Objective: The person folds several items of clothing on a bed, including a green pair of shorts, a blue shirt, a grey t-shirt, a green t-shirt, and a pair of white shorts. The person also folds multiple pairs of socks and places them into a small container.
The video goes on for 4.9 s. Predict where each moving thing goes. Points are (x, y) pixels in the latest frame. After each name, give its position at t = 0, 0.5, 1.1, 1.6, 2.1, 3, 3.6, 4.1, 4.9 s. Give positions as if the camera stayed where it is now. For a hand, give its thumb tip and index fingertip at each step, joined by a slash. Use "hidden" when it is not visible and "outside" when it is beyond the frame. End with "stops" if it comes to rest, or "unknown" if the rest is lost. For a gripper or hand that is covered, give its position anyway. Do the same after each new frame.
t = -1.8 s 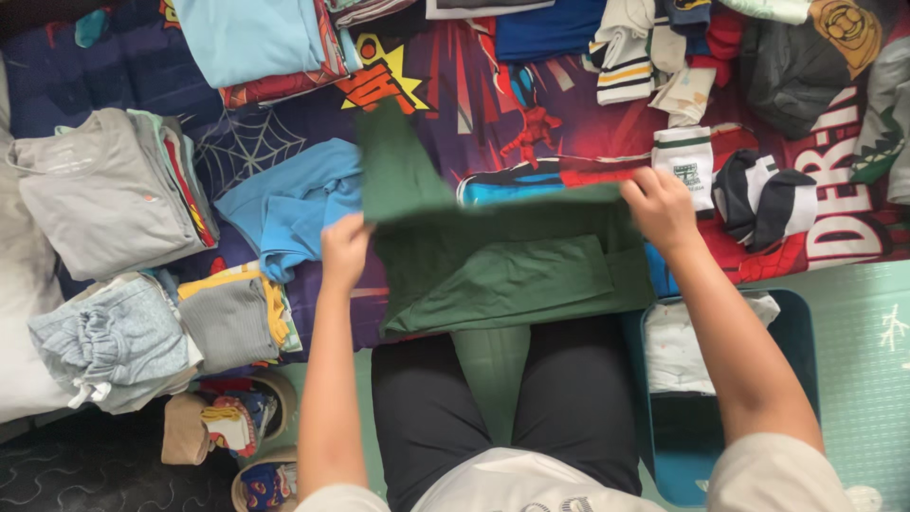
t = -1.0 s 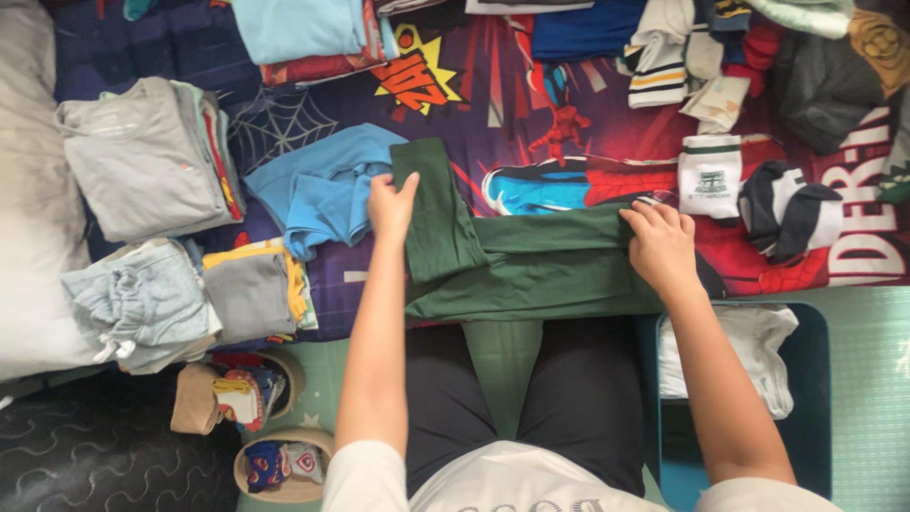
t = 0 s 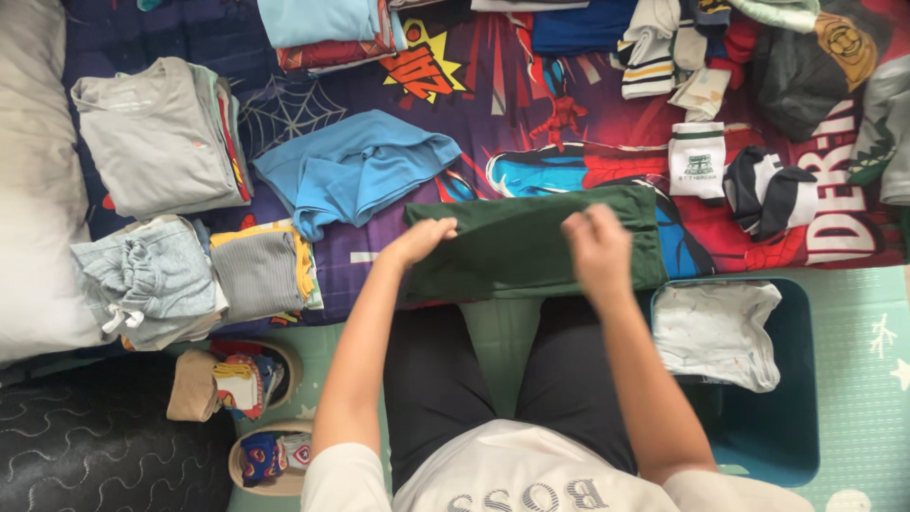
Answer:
dark green long-sleeve shirt: (529, 247) (524, 243) (529, 243) (540, 240) (540, 240) (540, 240) (540, 240) (547, 234) (456, 250)
dark green pants: hidden hidden hidden hidden hidden (620, 305) (462, 246) (464, 248) hidden
left hand: (455, 223)/(456, 236) (462, 232)/(453, 194) (430, 210)/(419, 192) (575, 321)/(591, 295) (567, 325)/(576, 309) (557, 303)/(590, 296) (430, 261)/(407, 237) (526, 274)/(518, 231) (408, 276)/(400, 257)
right hand: (571, 222)/(579, 227) (530, 238)/(540, 201) (607, 198)/(629, 176) (753, 414)/(763, 413) (671, 398)/(738, 398) (657, 318)/(650, 290) (512, 247)/(528, 225) (601, 226)/(644, 204) (495, 248)/(524, 218)

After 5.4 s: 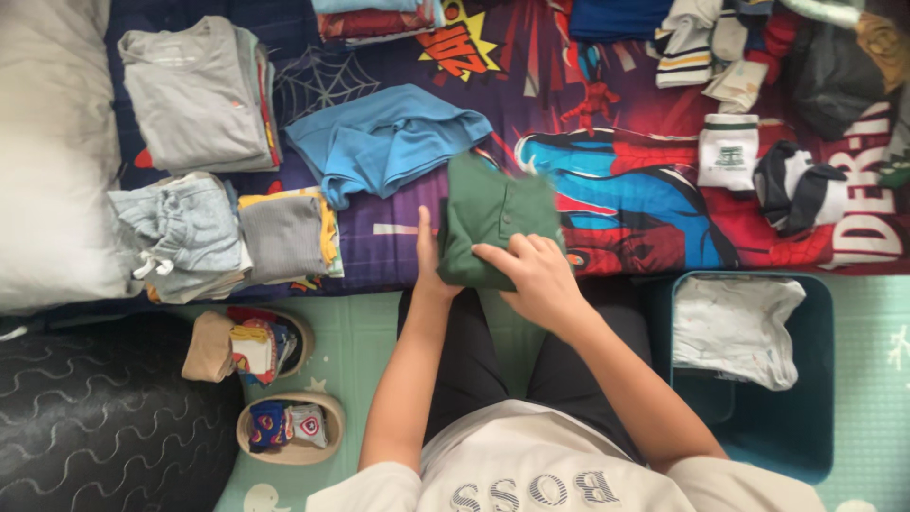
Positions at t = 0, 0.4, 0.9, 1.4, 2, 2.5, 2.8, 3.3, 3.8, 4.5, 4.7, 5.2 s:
dark green long-sleeve shirt: (500, 225) (506, 234) (534, 256) (794, 358) (743, 356) (735, 335) stops
blue long-sleeve shirt: (381, 139) (381, 139) (381, 139) (381, 139) (381, 139) (381, 139) (381, 139) (426, 175) (528, 212) (518, 227) (558, 219) (682, 215)
left hand: (420, 209)/(476, 202) (461, 220)/(464, 213) (516, 234)/(512, 211) (816, 318)/(837, 278) (663, 287)/(667, 276) (518, 210)/(516, 192) (436, 178)/(415, 142) (503, 214)/(496, 203) (451, 238)/(439, 235) (455, 247)/(452, 232) (425, 249)/(408, 218) (561, 321)/(586, 288)
right hand: (508, 290)/(481, 253) (515, 273)/(519, 251) (580, 243)/(555, 244) (795, 385)/(791, 362) (706, 313)/(766, 311) (728, 248)/(738, 244) (538, 198)/(541, 189) (496, 189)/(487, 193) (587, 209)/(624, 183) (528, 191)/(521, 188) (687, 152)/(689, 154) outside

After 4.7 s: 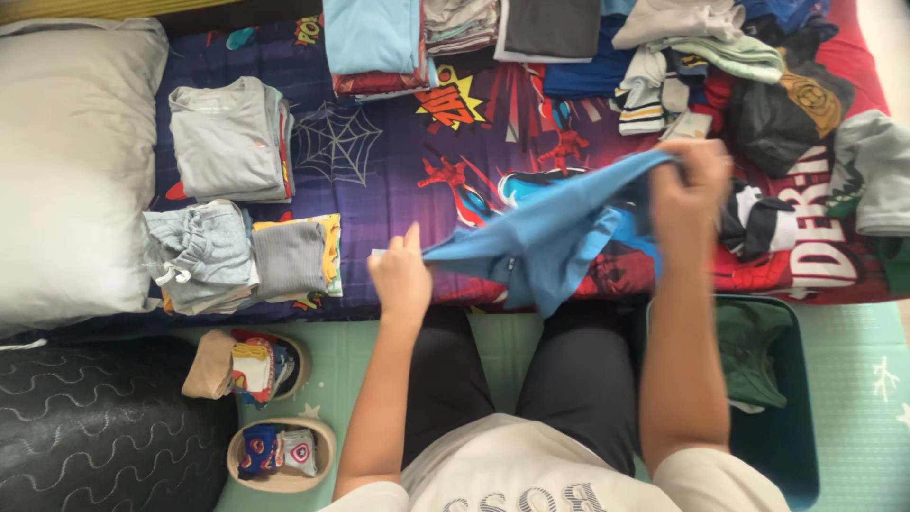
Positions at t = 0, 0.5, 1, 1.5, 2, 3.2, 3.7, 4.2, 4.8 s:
blue long-sleeve shirt: (555, 235) (664, 223) (507, 230) (515, 222) (517, 230) (512, 210) (518, 215) (521, 226) (520, 229)
left hand: (435, 258)/(420, 229) (559, 317)/(581, 285) (445, 291)/(458, 290) (454, 287)/(459, 273) (459, 355)/(449, 343) (439, 244)/(418, 231) (424, 244)/(414, 245) (435, 280)/(418, 276) (432, 277)/(421, 262)
right hand: (660, 163)/(662, 164) (852, 38)/(865, 22) (529, 207)/(522, 195) (607, 290)/(601, 274) (637, 291)/(620, 277) (617, 222)/(629, 232) (621, 231)/(634, 238) (626, 251)/(641, 252) (486, 154)/(494, 128)

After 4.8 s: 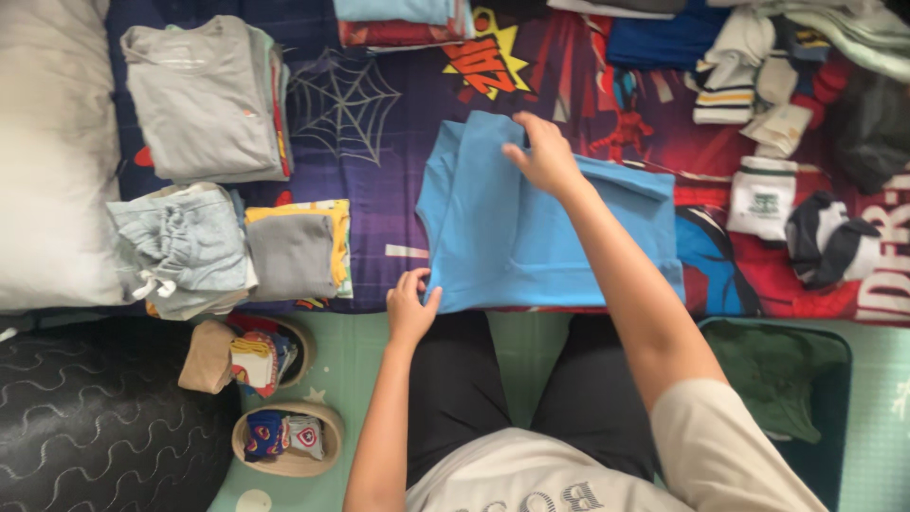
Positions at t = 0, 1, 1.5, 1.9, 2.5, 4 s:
left hand: (438, 289)/(427, 272) (424, 297)/(427, 290) (466, 131)/(457, 129) (453, 146)/(412, 130) (420, 238)/(415, 229) (456, 234)/(468, 263)
right hand: (509, 151)/(521, 119) (644, 255)/(623, 249) (629, 180)/(629, 165) (620, 167)/(635, 145) (670, 216)/(662, 211) (494, 308)/(499, 305)

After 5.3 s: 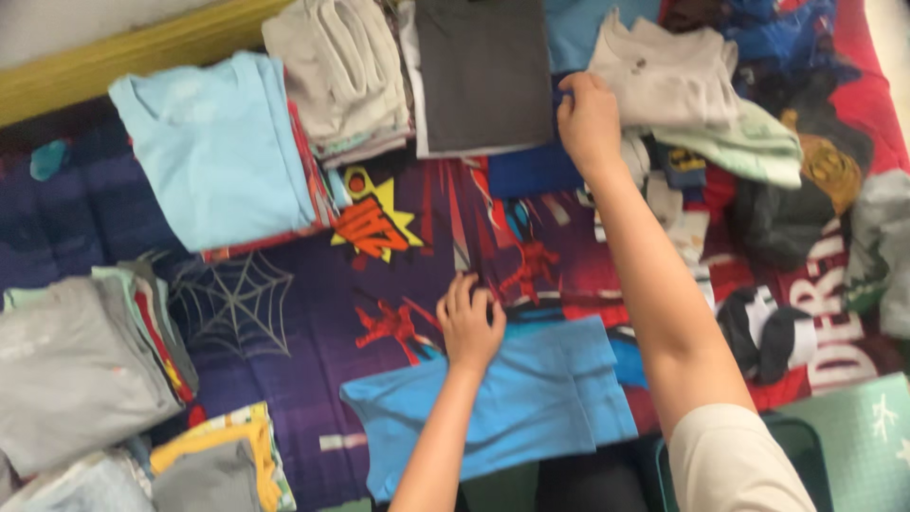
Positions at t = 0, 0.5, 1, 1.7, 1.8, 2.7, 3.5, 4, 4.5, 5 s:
blue pants: (586, 28) outside (602, 293) outside outside (518, 424) (470, 434) (451, 410) (398, 418) (421, 435)
left hand: (496, 304)/(488, 300) (492, 308)/(488, 301) (531, 360)/(474, 306) outside outside (353, 432)/(357, 419) (356, 412)/(359, 400) (382, 425)/(363, 410) (351, 416)/(362, 400) (401, 445)/(390, 415)
right hand: (566, 99)/(567, 81) outside (699, 241)/(695, 216) outside/(536, 496) outside/(516, 509) (682, 361)/(720, 344) (538, 422)/(549, 410) (515, 394)/(543, 368) (375, 475)/(374, 428) (449, 401)/(475, 344)

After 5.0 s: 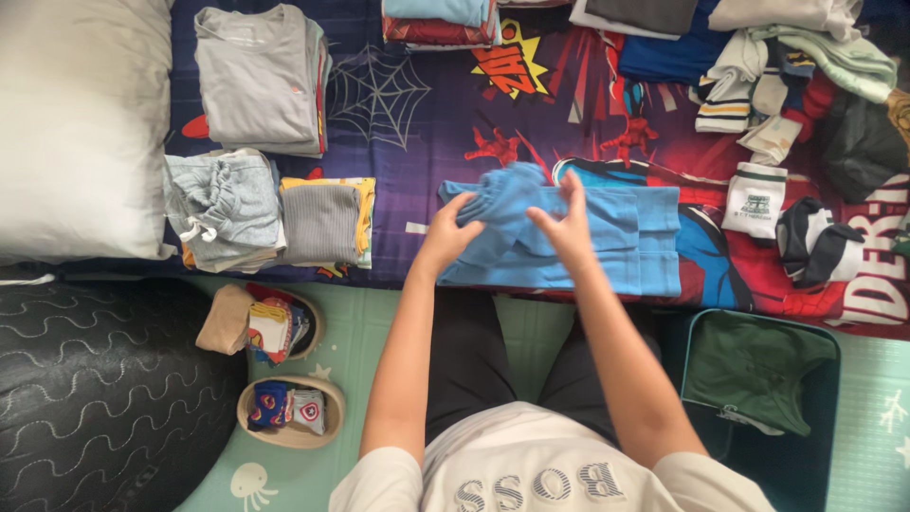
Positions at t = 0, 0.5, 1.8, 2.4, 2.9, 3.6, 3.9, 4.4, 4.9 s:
blue long-sleeve shirt: (597, 239) (597, 239) (520, 221) (540, 221) (546, 236) (796, 352) outside outside outside
blue pants: (509, 210) (501, 235) hidden hidden hidden hidden hidden hidden hidden
left hand: (483, 223)/(481, 199) (472, 197)/(457, 181) (470, 237)/(468, 225) (438, 228)/(483, 229) (418, 242)/(463, 239) (591, 312)/(594, 270) (758, 376)/(779, 324) (636, 307)/(639, 293) (705, 390)/(739, 368)
right hand: (530, 212)/(568, 173) (535, 244)/(536, 234) (517, 227)/(526, 206) (516, 264)/(515, 222) (508, 269)/(532, 236) (664, 322)/(639, 307) (800, 446)/(791, 418) (779, 395)/(844, 421) (707, 354)/(748, 337)

